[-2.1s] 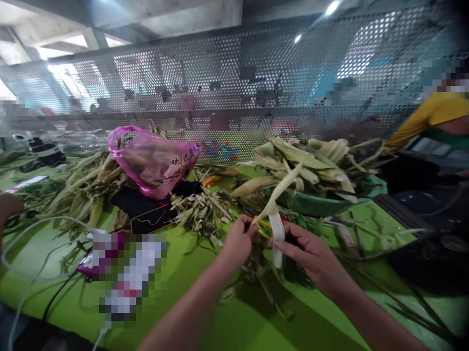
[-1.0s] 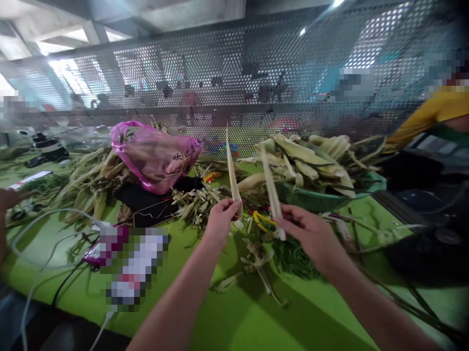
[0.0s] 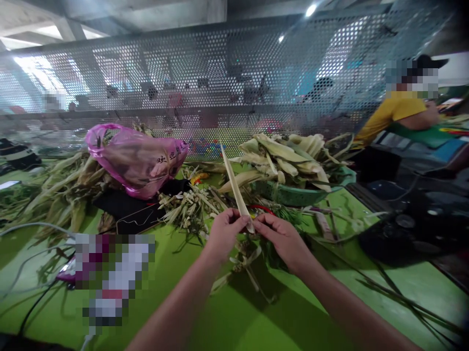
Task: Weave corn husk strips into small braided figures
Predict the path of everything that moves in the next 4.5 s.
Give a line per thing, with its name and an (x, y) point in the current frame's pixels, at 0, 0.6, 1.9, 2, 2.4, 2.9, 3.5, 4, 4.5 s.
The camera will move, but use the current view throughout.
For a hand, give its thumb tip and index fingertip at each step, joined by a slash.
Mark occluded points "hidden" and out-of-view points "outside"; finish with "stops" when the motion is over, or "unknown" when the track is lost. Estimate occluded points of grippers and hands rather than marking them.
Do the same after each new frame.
pale corn husk strip: (237, 192) (236, 191) (235, 192) (235, 192) (233, 193) (219, 204) (199, 202) (190, 202) (189, 209)
red and yellow scissors: (261, 210) (261, 210) (261, 210) (261, 210) (261, 210) (261, 210) (261, 210) (246, 216) (250, 224)
left hand: (253, 215)/(248, 219) (255, 220)/(253, 222) (258, 222)/(253, 224) (258, 222)/(252, 224) (253, 217)/(252, 221) (250, 223)/(248, 221) (227, 207)/(224, 207) (219, 202)/(215, 204) (217, 199)/(214, 201)
right hand: (253, 222)/(253, 229) (254, 227)/(255, 228) (256, 228)/(255, 227) (256, 229)/(255, 228) (257, 228)/(255, 222) (287, 214)/(281, 204) (273, 220)/(271, 222) (262, 216)/(254, 202) unknown

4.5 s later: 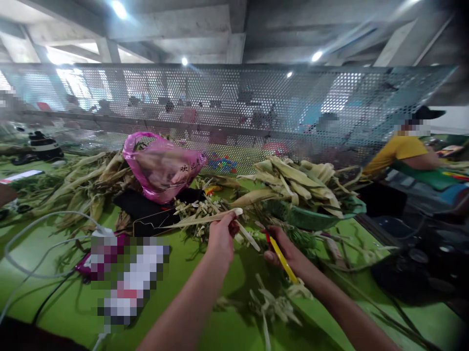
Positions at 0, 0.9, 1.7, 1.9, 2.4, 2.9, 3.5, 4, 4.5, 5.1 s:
pale corn husk strip: (209, 218) (215, 221) (257, 212) (262, 234) (269, 219) (265, 219) (259, 236) (276, 236) (261, 219) (250, 212)
red and yellow scissors: (271, 239) (275, 253) (288, 253) (288, 253) (288, 253) (288, 253) (288, 253) (288, 253) (278, 248) (293, 245)
left hand: (237, 212)/(233, 214) (245, 216)/(241, 218) (262, 245)/(266, 241) (263, 242)/(267, 238) (273, 242)/(270, 241) (276, 243)/(271, 242) (276, 240)/(280, 235) (264, 239)/(265, 247) (258, 226)/(253, 230) (246, 220)/(244, 218)

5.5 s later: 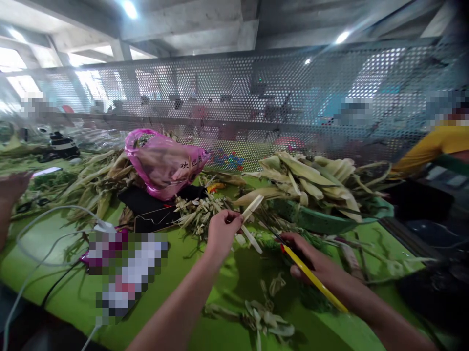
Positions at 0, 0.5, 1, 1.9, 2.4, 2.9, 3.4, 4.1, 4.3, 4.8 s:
pale corn husk strip: (249, 211) (261, 219) (250, 233) (274, 243) (271, 238) (258, 225) (265, 225) (261, 223) (263, 224) (268, 226)
red and yellow scissors: (300, 263) (298, 265) (295, 262) (309, 253) stops
left hand: (243, 217)/(242, 220) (256, 224)/(252, 229) (255, 222)/(251, 225) (276, 242)/(270, 242) (262, 229)/(260, 223) (275, 238)/(276, 243) (274, 234)/(272, 243) (282, 242)/(272, 242) (283, 245)/(274, 246) (288, 249)/(279, 247)
right hand: (287, 265)/(277, 239) (281, 264)/(270, 241) (279, 260)/(274, 246) (277, 244)/(281, 250) (286, 240)/(289, 246) (285, 242)/(285, 247) (283, 243)/(285, 251) (285, 254)/(277, 250) (283, 256)/(280, 254) (282, 249)/(284, 251)

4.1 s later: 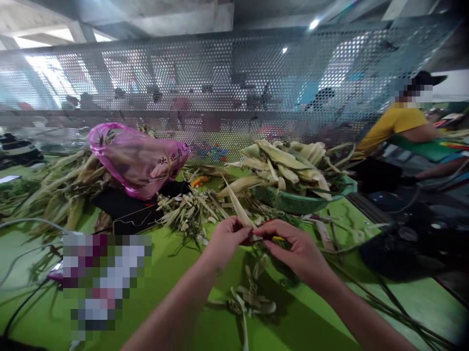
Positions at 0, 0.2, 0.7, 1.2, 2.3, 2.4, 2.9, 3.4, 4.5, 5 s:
pale corn husk strip: (241, 212) (243, 212) (248, 213) (246, 214) (251, 215) (253, 215) stops
left hand: (260, 228)/(253, 228) (262, 231)/(255, 232) (265, 234)/(259, 233) (267, 238)/(259, 233) (267, 235)/(262, 234) (267, 235)/(261, 234) (268, 239)/(261, 236) (260, 238)/(260, 239) (262, 239)/(260, 238) (267, 239)/(262, 244)

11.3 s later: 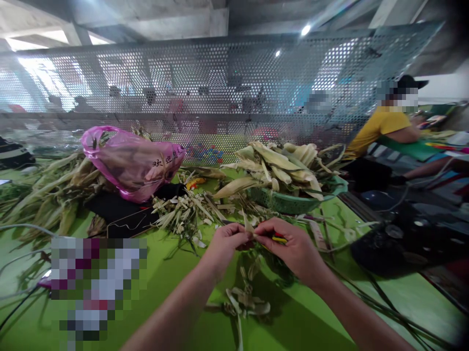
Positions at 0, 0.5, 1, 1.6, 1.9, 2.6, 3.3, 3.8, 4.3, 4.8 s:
pale corn husk strip: (248, 227) (249, 227) (248, 227) (255, 230) (251, 233) stops

